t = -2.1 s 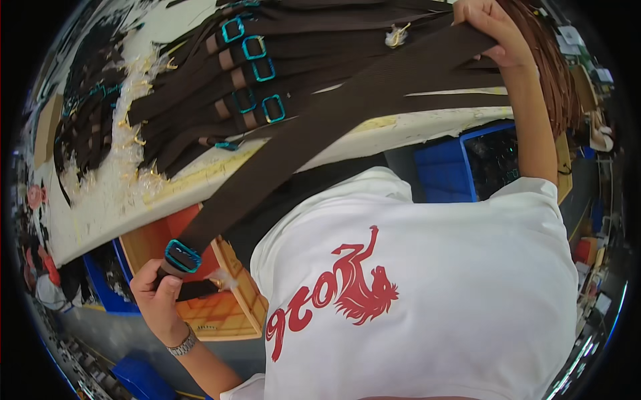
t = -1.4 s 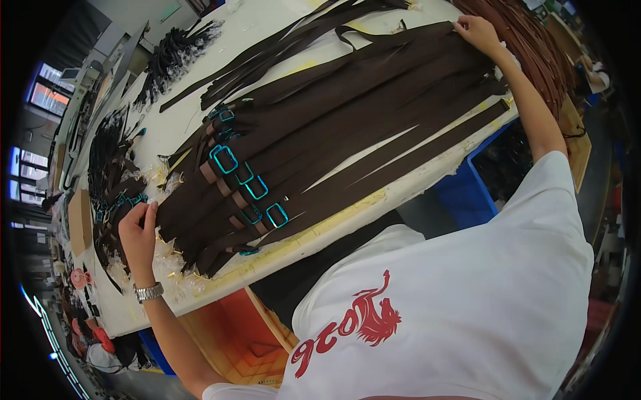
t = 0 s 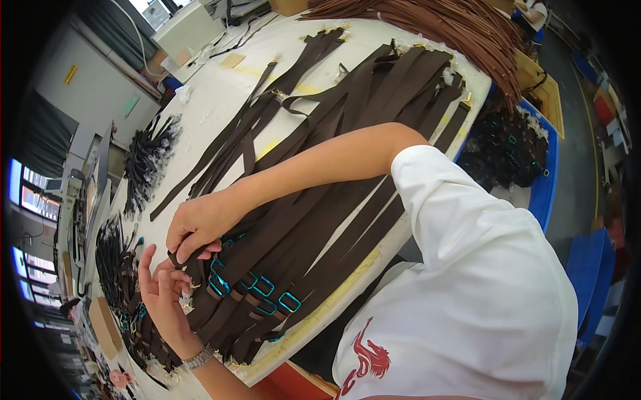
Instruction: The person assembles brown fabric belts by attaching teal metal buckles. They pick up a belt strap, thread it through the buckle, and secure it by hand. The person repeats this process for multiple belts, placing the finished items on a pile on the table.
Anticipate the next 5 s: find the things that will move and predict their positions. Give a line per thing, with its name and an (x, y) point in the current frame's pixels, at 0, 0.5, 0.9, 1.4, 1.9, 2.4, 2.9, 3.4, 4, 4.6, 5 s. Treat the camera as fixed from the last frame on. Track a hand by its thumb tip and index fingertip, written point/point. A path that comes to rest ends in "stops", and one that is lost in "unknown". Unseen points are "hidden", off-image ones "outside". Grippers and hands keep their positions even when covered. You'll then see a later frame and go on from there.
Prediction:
long brown fabric strap: (250, 135) (206, 161) (196, 169) (311, 280) (371, 318) (349, 362) (324, 380) (311, 362) (299, 353) (310, 352) (319, 347)
short brown strap with teal buckle: hidden hidden hidden (165, 375) (165, 352) (145, 376) outside outside (307, 392) (297, 386) (293, 378)
left hand: (159, 271)/(151, 247) (101, 353)/(98, 341) (137, 355)/(136, 343) (228, 330)/(240, 312) (160, 334)/(155, 339) (133, 366)/(129, 366) (304, 399)/(302, 389) outside/(306, 394) (321, 396)/(324, 391) (313, 378)/(285, 370) (308, 370)/(281, 362)
right hand: (184, 265)/(198, 263) (227, 163)/(233, 151) (253, 73)/(259, 68) (326, 205)/(259, 178) (339, 363)/(342, 373) (280, 371)/(312, 379) outside (261, 368)/(269, 376) (293, 376)/(297, 372) (300, 377)/(300, 371) (299, 358)/(306, 365)

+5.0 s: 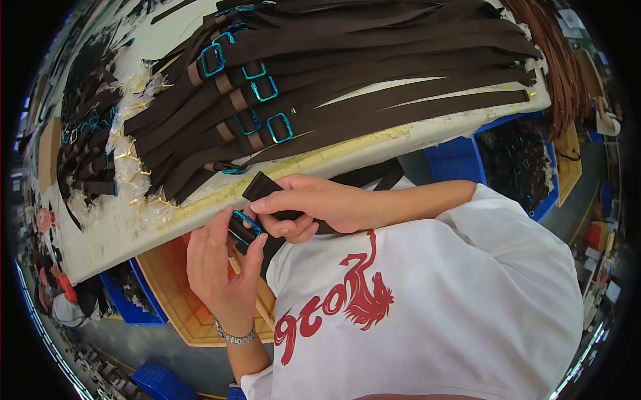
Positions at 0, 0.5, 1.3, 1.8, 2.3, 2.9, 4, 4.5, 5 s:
long brown fabric strap: (285, 208) (277, 226) (317, 272) (311, 260) (313, 259) (309, 247) (309, 205) (298, 240) (314, 231)
short brown strap with teal buckle: (243, 232) (253, 247) (292, 269) (286, 267) (291, 266) (293, 244) hidden (305, 234) (318, 223)
left hand: (254, 237)/(229, 208) (264, 259)/(236, 223) (305, 288)/(286, 254) (298, 284)/(276, 251) (305, 281)/(284, 250) (292, 262)/(284, 228) (263, 194)/(262, 188) (285, 237)/(280, 230) (288, 225)/(291, 224)
right hand: (257, 209)/(259, 226) (277, 233)/(288, 257) (308, 274)/(321, 293) (301, 269)/(315, 279) (306, 263)/(315, 271) (300, 248)/(279, 244) (291, 223)/(307, 227) (292, 253)/(305, 236) (303, 240)/(309, 215)

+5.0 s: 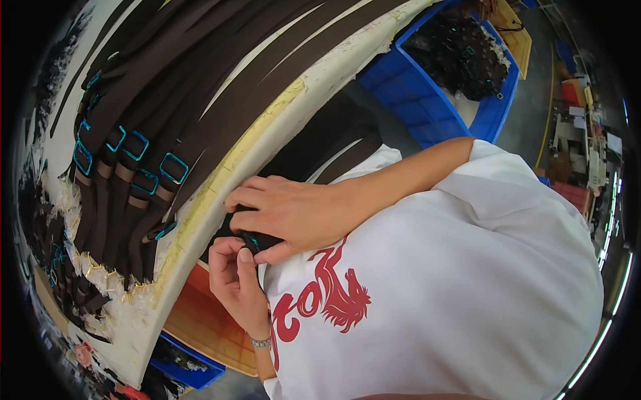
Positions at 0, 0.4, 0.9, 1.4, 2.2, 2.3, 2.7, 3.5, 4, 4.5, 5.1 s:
long brown fabric strap: (265, 241) (253, 249) (237, 283) (234, 265) (282, 237) (283, 238) (298, 258) (288, 247) (288, 248) (289, 250) (281, 239)
short brown strap with teal buckle: (250, 244) (261, 240) (259, 247) (247, 221) (269, 256) (268, 256) (294, 274) (272, 272) (269, 272) (272, 278) (258, 262)
left hand: (239, 248)/(242, 245) (240, 244)/(238, 242) (157, 328)/(169, 308) (213, 316)/(217, 298) (256, 269)/(259, 268) (253, 265)/(261, 266) (284, 283)/(283, 279) (264, 276)/(266, 273) (273, 276)/(271, 268) (263, 274)/(272, 275) (248, 263)/(254, 261)
right hand: (256, 259)/(250, 230) (267, 261)/(263, 242) (276, 262)/(263, 235) (260, 235)/(249, 219) (275, 253)/(285, 256) (276, 253)/(284, 256) (294, 264)/(296, 261) (296, 279)/(258, 263) (298, 281)/(263, 260) (299, 281)/(264, 262) (286, 274)/(256, 248)

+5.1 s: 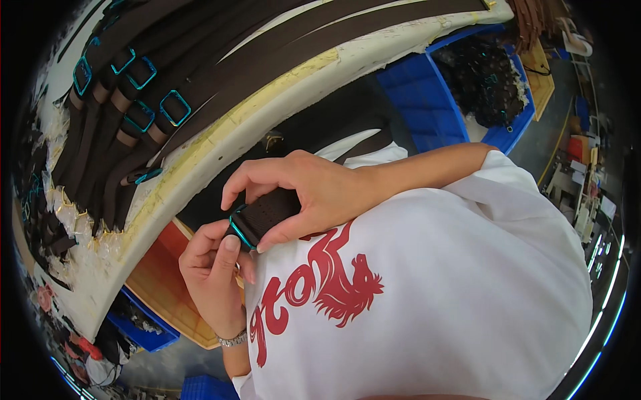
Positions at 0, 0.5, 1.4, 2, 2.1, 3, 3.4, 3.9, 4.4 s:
long brown fabric strap: (272, 210) (277, 221) (260, 236) (260, 247) (257, 252) (259, 234) (246, 230) (254, 229) (245, 238)
short brown strap with teal buckle: (242, 231) (252, 247) (255, 268) (220, 237) (212, 240) (213, 196) (207, 192) (203, 190) (202, 199)
left hand: (231, 229)/(238, 228) (240, 245)/(249, 242) (231, 271)/(224, 260) (193, 281)/(203, 273) (196, 288)/(207, 279) (227, 226)/(233, 226) (229, 226)/(232, 223) (240, 227)/(243, 226) (230, 225)/(238, 224)
right hand: (272, 249)/(244, 214) (284, 260)/(249, 232) (278, 278)/(243, 253) (235, 208)/(210, 200) (236, 215)/(235, 203) (212, 229)/(211, 231) (204, 227)/(208, 220) (187, 203)/(186, 218) (195, 214)/(191, 236)

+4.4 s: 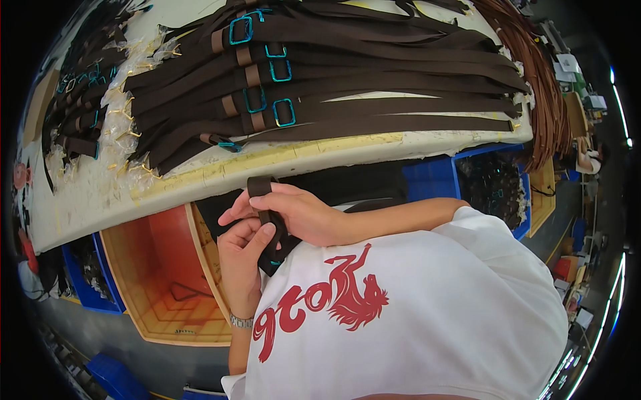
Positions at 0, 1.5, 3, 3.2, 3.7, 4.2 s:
long brown fabric strap: (280, 240) (255, 250) (264, 257) (268, 278) (287, 278) (276, 246)
short brown strap with teal buckle: (260, 192) (246, 244) (258, 265) (240, 267) (273, 267) (272, 251)
left hand: (270, 225)/(274, 229) (227, 254)/(224, 232) (234, 260)/(234, 272) (218, 267)/(215, 276) (267, 277)/(262, 266) (235, 252)/(254, 245)
right hand: (254, 198)/(236, 216) (231, 241)/(238, 267) (279, 263)/(273, 253) (300, 277)/(306, 265) (299, 274)/(304, 266) (310, 264)/(293, 248)

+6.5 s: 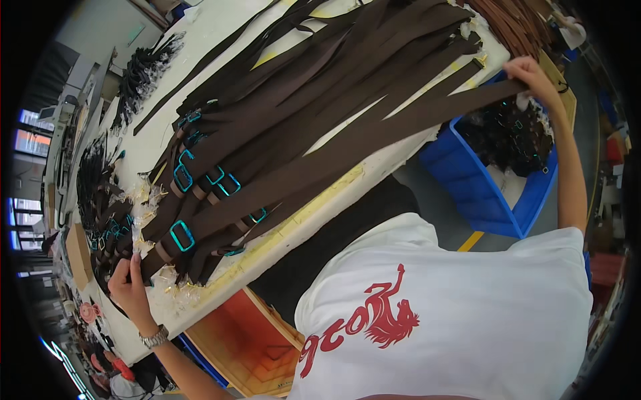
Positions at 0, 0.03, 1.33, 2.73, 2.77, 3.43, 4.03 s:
long brown fabric strap: (351, 148) (350, 146) (287, 103) stops
short brown strap with teal buckle: (163, 250) (165, 245) (168, 204) stops
long brown fabric strap: (200, 66) (200, 66) (205, 61) (164, 89) (165, 98) (246, 291) (260, 333)
left hand: (136, 261)/(134, 282) (134, 254)/(132, 275) (181, 248)/(178, 243) (87, 286)/(85, 275) (93, 296)/(92, 285) (295, 289)/(310, 286) (140, 288)/(134, 276)
right hand: (498, 70)/(510, 85) (504, 53)/(517, 69) (211, 83)/(222, 74) (241, 2)/outside outside (248, 297)/(252, 302) (254, 340)/(283, 350)

